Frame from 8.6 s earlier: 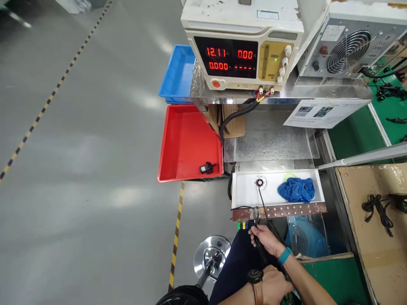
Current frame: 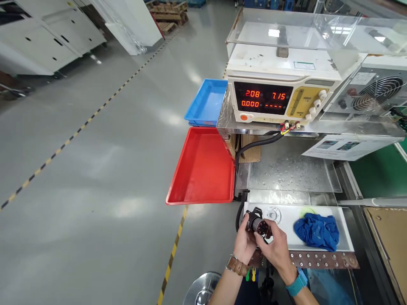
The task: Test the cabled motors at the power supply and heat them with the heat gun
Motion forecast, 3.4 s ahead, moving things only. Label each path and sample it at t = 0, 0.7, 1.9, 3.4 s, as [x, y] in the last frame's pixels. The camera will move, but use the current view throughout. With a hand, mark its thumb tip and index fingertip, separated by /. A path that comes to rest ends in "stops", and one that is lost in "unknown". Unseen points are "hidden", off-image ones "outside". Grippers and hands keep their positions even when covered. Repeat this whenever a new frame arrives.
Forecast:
small motor with black cable: [262, 228] [275, 223] [288, 224] [304, 194]
black plastic pump housing: [254, 218] [267, 214] [283, 214] [295, 191]
left hand: [250, 213]/[253, 216] [263, 215]/[273, 219] [281, 211]/[285, 216] [293, 201]/[296, 207]
right hand: [259, 232]/[261, 222] [269, 220]/[277, 229] [288, 230]/[289, 221] [298, 195]/[302, 190]

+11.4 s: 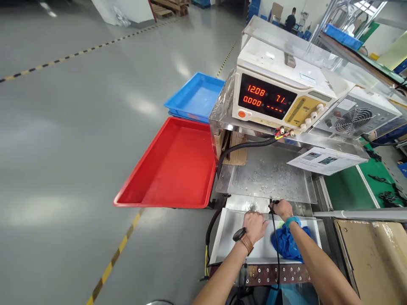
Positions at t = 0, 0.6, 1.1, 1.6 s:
small motor with black cable: [274, 205] [282, 208] stops
left hand: [268, 221]/[262, 222] [263, 214]/[265, 215] [241, 298]/outside [241, 301]/outside
right hand: [273, 203]/[278, 207] [287, 210]/[285, 205] stops

